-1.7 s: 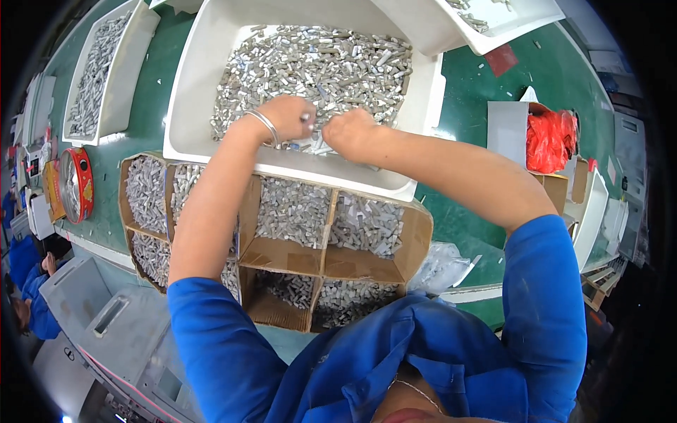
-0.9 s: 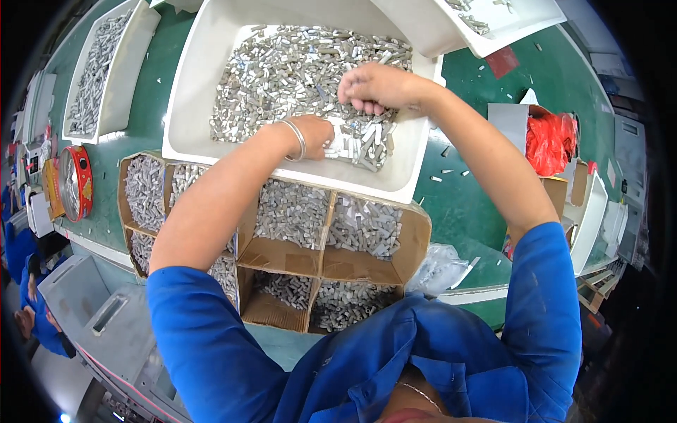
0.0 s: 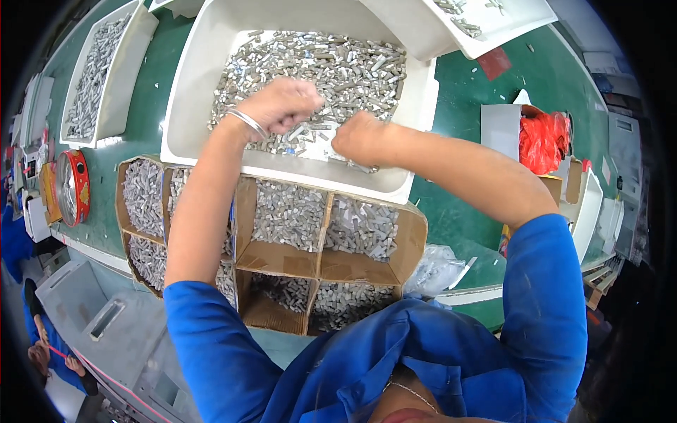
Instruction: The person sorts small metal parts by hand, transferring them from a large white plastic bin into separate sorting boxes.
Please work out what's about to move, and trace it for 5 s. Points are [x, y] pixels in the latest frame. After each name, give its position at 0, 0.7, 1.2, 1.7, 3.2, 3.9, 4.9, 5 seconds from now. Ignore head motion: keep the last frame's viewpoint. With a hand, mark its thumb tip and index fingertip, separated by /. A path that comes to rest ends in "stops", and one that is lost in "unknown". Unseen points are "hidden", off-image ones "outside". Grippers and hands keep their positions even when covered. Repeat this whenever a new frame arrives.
handful of small metal cylinders: hidden hidden hidden hidden [364, 81] [361, 95] hidden hidden
handful of small metal cylinders: [305, 95] [316, 109] [322, 118] hidden [294, 69] hidden [315, 96] [314, 94]
left hand: [312, 100]/[308, 106] [310, 152]/[308, 148] [326, 134]/[330, 128] [327, 154]/[327, 146] [305, 66]/[308, 67] [335, 117]/[327, 109] [323, 113]/[319, 112] [324, 110]/[323, 109]
right hand: [356, 150]/[353, 146] [355, 138]/[356, 143] [360, 163]/[356, 157] [348, 118]/[363, 122] [341, 71]/[339, 76] [359, 112]/[366, 114] [368, 142]/[364, 140] [370, 142]/[365, 140]

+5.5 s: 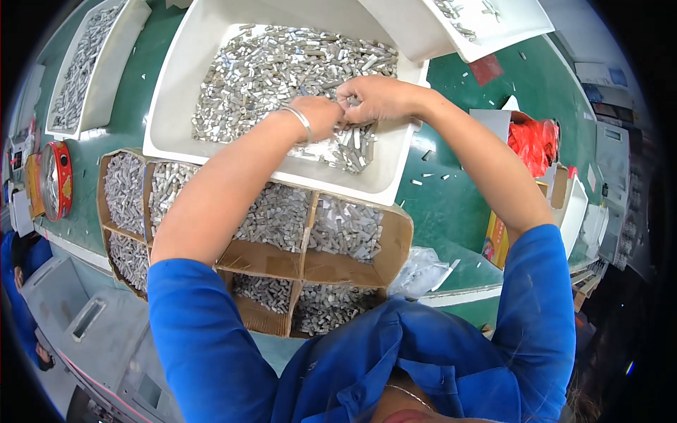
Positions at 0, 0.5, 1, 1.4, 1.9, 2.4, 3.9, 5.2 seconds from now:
handful of small metal cylinders: [351, 102] hidden hidden hidden [385, 100] outside hidden hidden
left hand: [331, 137]/[334, 126] [321, 107]/[323, 98] [319, 128]/[318, 120] [324, 123]/[325, 113] [328, 126]/[327, 123] outside [326, 130]/[333, 123] [284, 76]/[279, 77]
right hand: [348, 118]/[356, 115] [359, 136]/[354, 138] [364, 137]/[359, 135] [374, 137]/[369, 130] [366, 113]/[360, 116] outside [340, 84]/[337, 80] [321, 97]/[326, 88]

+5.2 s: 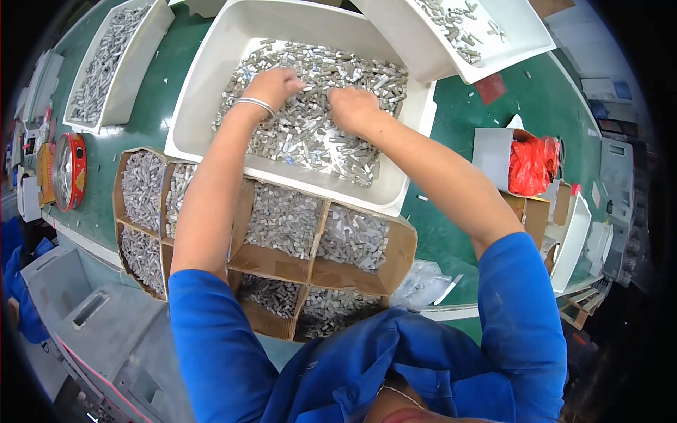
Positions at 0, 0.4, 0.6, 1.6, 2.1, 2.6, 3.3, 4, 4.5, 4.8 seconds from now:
handful of small metal cylinders: hidden hidden [345, 91] hidden hidden [341, 80] [346, 88] [354, 89] [331, 98] outside
few small metal parts: hidden hidden hidden hidden hidden [268, 64] [280, 66] [288, 67] [287, 52] [283, 52]
left hand: [301, 92]/[295, 92] [316, 87]/[313, 88] [316, 99]/[306, 91] [301, 103]/[294, 94] [290, 76]/[285, 77] [264, 49]/[286, 45] [299, 71]/[307, 66] [293, 84]/[289, 84] [300, 53]/[303, 48] outside
right hand: [334, 113]/[339, 105] [340, 126]/[346, 134] [345, 102]/[345, 100] [329, 103]/[328, 97] [340, 106]/[332, 101] [328, 80]/[316, 78] [337, 72]/[332, 78] [357, 72]/[347, 77] [349, 73]/[333, 74] outside

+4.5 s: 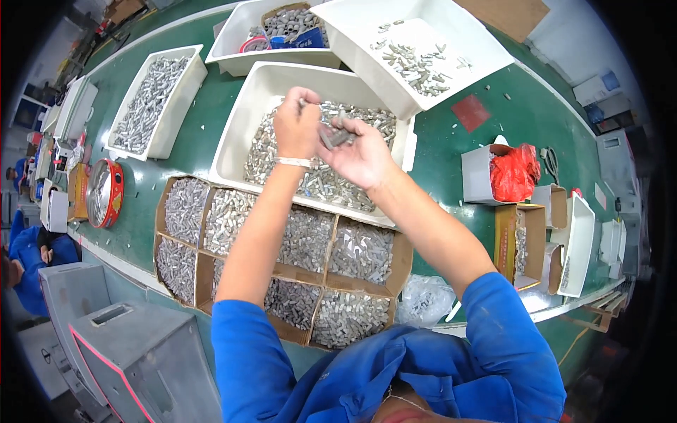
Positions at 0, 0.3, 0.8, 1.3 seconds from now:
white plastic tub with a few metal parts: [410, 51] [410, 51] [416, 41] [335, 86]
handful of small metal cylinders: [336, 136] [433, 30] hidden hidden
few small metal parts: [303, 104] [300, 104] [296, 104] [261, 208]
left hand: [312, 104]/[314, 100] [416, 3]/outside [312, 100]/[304, 88] [254, 188]/[256, 181]
right hand: [348, 116]/[336, 118] [425, 9]/[408, 2] [447, 79]/[448, 76] [402, 136]/[408, 99]

